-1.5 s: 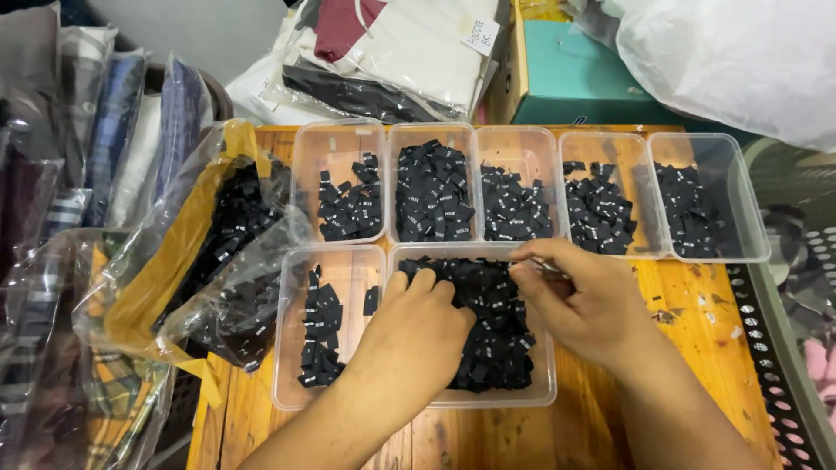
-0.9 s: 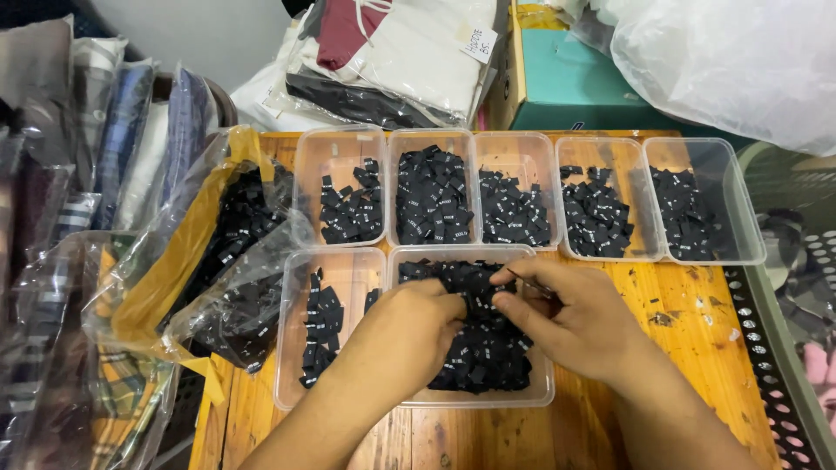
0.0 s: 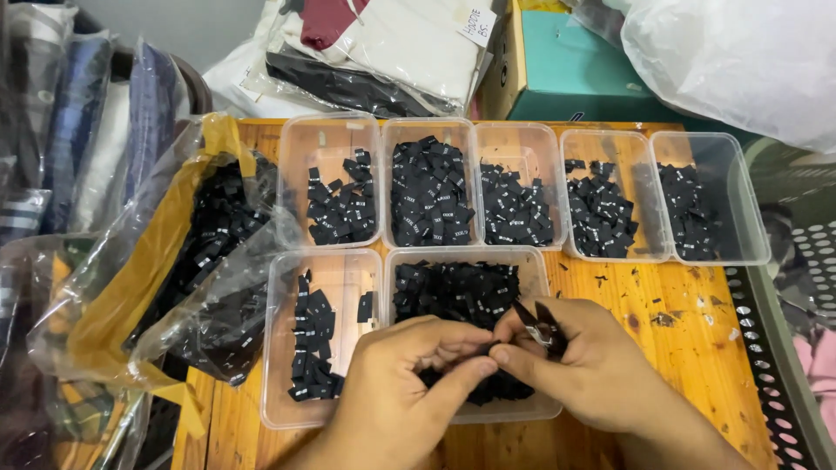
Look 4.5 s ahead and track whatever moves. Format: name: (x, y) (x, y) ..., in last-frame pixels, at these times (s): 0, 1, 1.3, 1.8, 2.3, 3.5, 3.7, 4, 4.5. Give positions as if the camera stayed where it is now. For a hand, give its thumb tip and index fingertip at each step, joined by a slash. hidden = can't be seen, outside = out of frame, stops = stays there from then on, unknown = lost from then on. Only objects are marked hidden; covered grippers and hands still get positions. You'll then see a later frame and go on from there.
black thread snips: (542, 332) (515, 317) (520, 322) (490, 334) (471, 345) (474, 349) stops
small black fabric label: (489, 349) (464, 339) (466, 341) (450, 332) (440, 329) (445, 339) stops
left hand: (491, 358)/(495, 340) (458, 346)/(452, 329) (463, 351)/(458, 331) (446, 339)/(449, 336) (433, 337)/(436, 330) (443, 348)/(446, 341) stops
right hand: (497, 352)/(502, 352) (485, 344)/(481, 344) (484, 348)/(487, 353) (499, 340)/(458, 335) (482, 366)/(460, 341) (475, 370)/(458, 354) stops

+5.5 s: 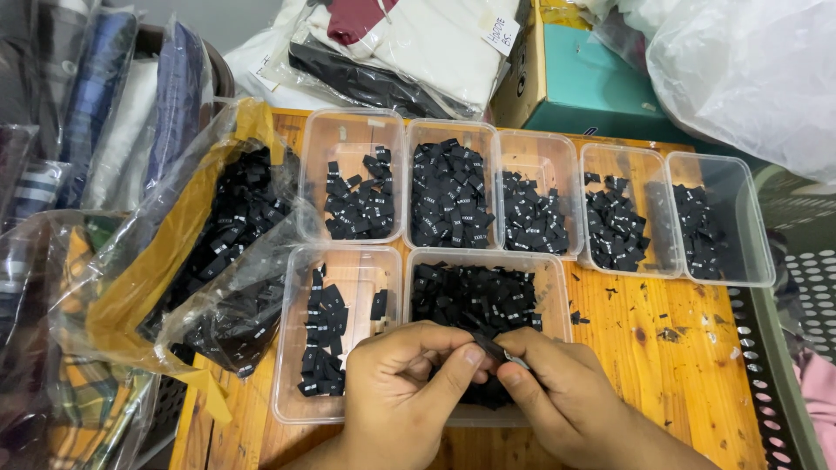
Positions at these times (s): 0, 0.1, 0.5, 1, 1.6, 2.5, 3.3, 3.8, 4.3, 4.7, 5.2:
black thread snips: (504, 354) (501, 350) (539, 324) (550, 313) (541, 335) (542, 348) (536, 327) (497, 341) (505, 353) stops
small black fabric label: (481, 341) (484, 341) (490, 339) (516, 348) (496, 355) (493, 363) (495, 349) (477, 337) (481, 342) stops
left hand: (478, 346)/(484, 350) (479, 348)/(489, 345) (491, 353)/(486, 319) (508, 376)/(508, 333) (493, 367)/(478, 367) (485, 370)/(475, 371) (496, 360)/(497, 348) (470, 342)/(467, 342) (472, 346)/(476, 339) stops
right hand: (505, 369)/(494, 361) (510, 365)/(493, 359) (543, 337)/(511, 331) (526, 341)/(527, 347) (529, 357)/(501, 320) (507, 362)/(504, 356) (508, 348)/(511, 354) (523, 360)/(492, 365) (513, 379)/(495, 350) (510, 382)/(494, 351) (508, 381)/(491, 356)

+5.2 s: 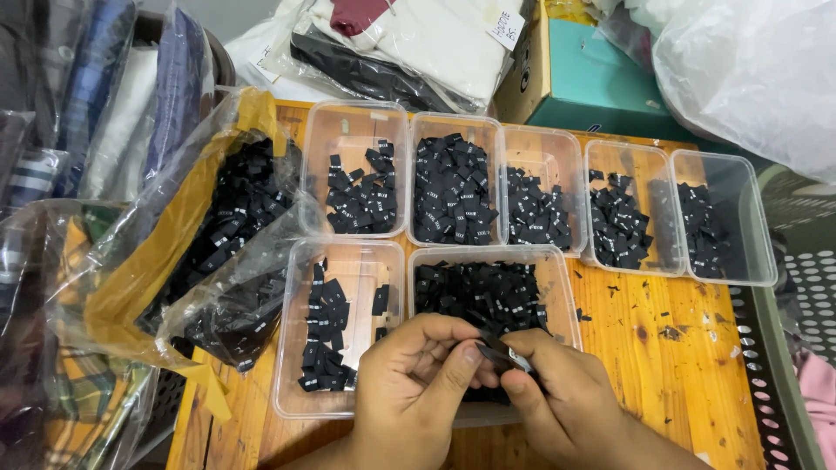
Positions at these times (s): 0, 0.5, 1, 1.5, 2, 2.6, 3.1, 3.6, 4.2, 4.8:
black thread snips: (508, 355) (509, 353) (509, 353) (510, 355) (509, 357) (512, 359) (517, 347) (549, 339) (564, 315) (527, 206)
small black fabric label: (482, 343) (482, 342) (483, 343) (483, 345) (483, 347) (485, 346) (488, 346) (498, 348) hidden hidden
left hand: (475, 346)/(481, 340) (477, 350)/(480, 340) (476, 350)/(479, 340) (478, 350)/(482, 343) (480, 350)/(485, 347) (479, 352)/(480, 348) (479, 349)/(483, 345) (493, 360)/(470, 286) (446, 340)/(449, 287) (385, 339)/(353, 283)
right hand: (514, 379)/(496, 353) (513, 378)/(497, 353) (512, 375)/(497, 351) (514, 378)/(501, 351) (514, 381)/(500, 352) (514, 379)/(501, 354) (525, 367)/(507, 347) (523, 348)/(515, 336) (531, 322)/(533, 330) (514, 212)/(511, 197)

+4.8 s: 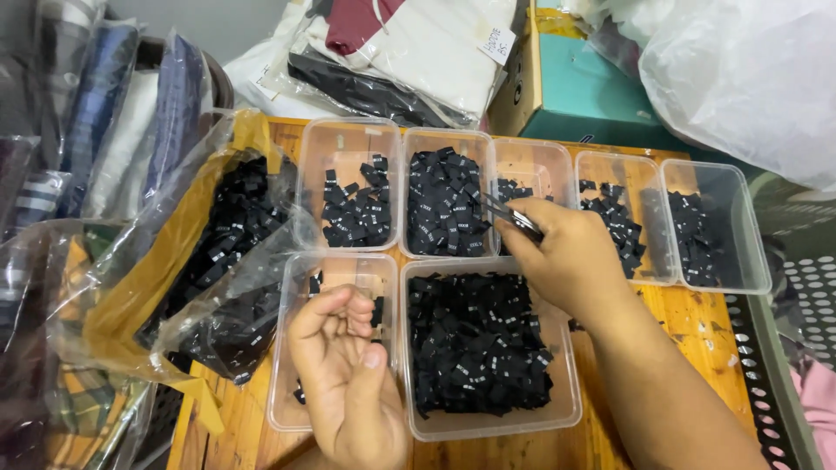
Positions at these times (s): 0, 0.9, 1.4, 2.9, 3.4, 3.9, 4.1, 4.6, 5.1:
black thread snips: (516, 218) (515, 323) (471, 357) (495, 338) (472, 367) (547, 331) (561, 318) (576, 293) (571, 306)
small black fabric label: hidden hidden hidden hidden hidden (466, 348) (475, 348) (484, 340) (484, 340)
left hand: (373, 352)/(342, 297) (360, 369)/(353, 311) (366, 364)/(357, 312) (393, 347)/(390, 328) (380, 345)/(381, 326) (465, 372)/(469, 337) (465, 366)/(476, 340) (459, 357)/(471, 332) (467, 351)/(478, 342)
right hand: (504, 224)/(501, 210) (501, 335)/(524, 331) (488, 370)/(481, 360) (495, 347)/(482, 329) (498, 375)/(450, 365) (483, 350)/(540, 352) (494, 345)/(546, 346) (506, 326)/(560, 326) (501, 325)/(554, 340)

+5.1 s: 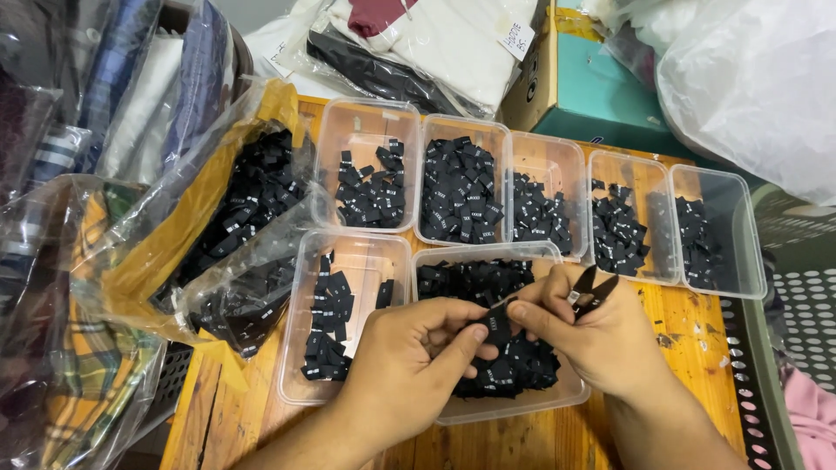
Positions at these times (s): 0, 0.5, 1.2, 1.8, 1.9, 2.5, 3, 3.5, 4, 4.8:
black thread snips: (587, 294) (616, 297) (578, 353) (553, 311) (555, 311) (564, 306) (580, 288) (625, 310) (583, 339) (518, 320)
small black fabric label: (499, 322) (521, 313) (488, 313) (487, 319) (488, 319) (507, 327) (523, 307) (555, 312) (525, 341) (494, 308)
small black fabric label: hidden (485, 318) hidden hidden hidden (444, 364) (434, 349) (464, 343) (472, 352) (439, 334)
left hand: (483, 332)/(493, 325) (479, 327)/(479, 327) (486, 323)/(480, 315) (482, 324)/(480, 310) (486, 326)/(485, 315) (467, 316)/(465, 330) (433, 281)/(446, 288) (446, 272)/(486, 294) (542, 366)/(524, 328) (484, 310)/(486, 303)
right hand: (515, 310)/(568, 326) (531, 320)/(591, 325) (508, 327)/(551, 346) (500, 330)/(497, 325) (500, 327)/(498, 324) (510, 329)/(511, 332) (524, 307)/(530, 307) (566, 316)/(566, 316) (530, 345)/(533, 345) (536, 339)/(509, 321)

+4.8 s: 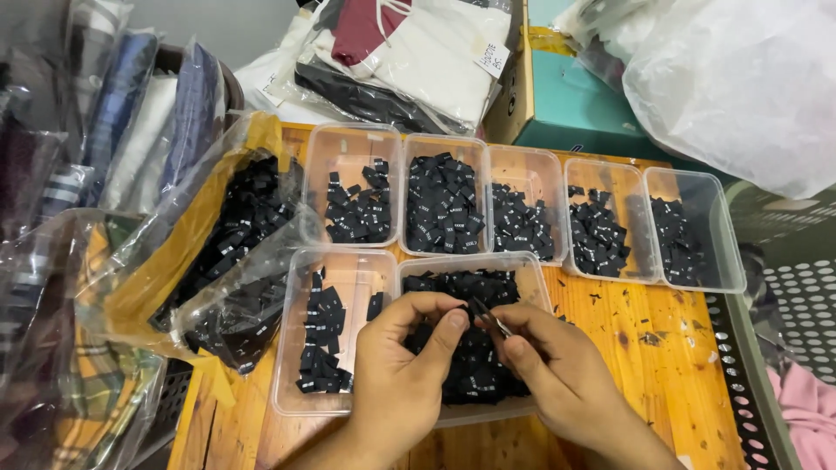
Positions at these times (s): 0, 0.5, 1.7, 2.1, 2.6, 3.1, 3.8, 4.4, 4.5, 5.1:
black thread snips: (495, 322) (499, 334) (496, 336) (499, 336) (504, 338) (506, 341) (506, 340) (530, 322) (531, 323) (552, 312)
small black fabric label: (469, 311) (465, 312) (463, 315) (466, 316) (469, 318) (471, 321) (470, 320) (495, 339) (496, 338) hidden
small black fabric label: (418, 338) (418, 339) (416, 345) (415, 343) (415, 344) (415, 346) (417, 345) (439, 361) (441, 361) (430, 355)
left hand: (458, 314)/(461, 307) (456, 316)/(459, 309) (455, 322)/(459, 320) (457, 322)/(460, 320) (459, 322)/(461, 321) (463, 326)/(464, 321) (462, 326)/(463, 324) (488, 347)/(496, 325) (490, 350)/(494, 326) (472, 339)/(481, 325)
right hand: (510, 339)/(489, 324) (500, 348)/(482, 321) (493, 351)/(478, 321) (494, 351)/(479, 321) (502, 349)/(483, 325) (502, 352)/(486, 325) (499, 350)/(485, 326) (510, 341)/(503, 329) (510, 339)/(506, 339) (520, 319)/(524, 332)

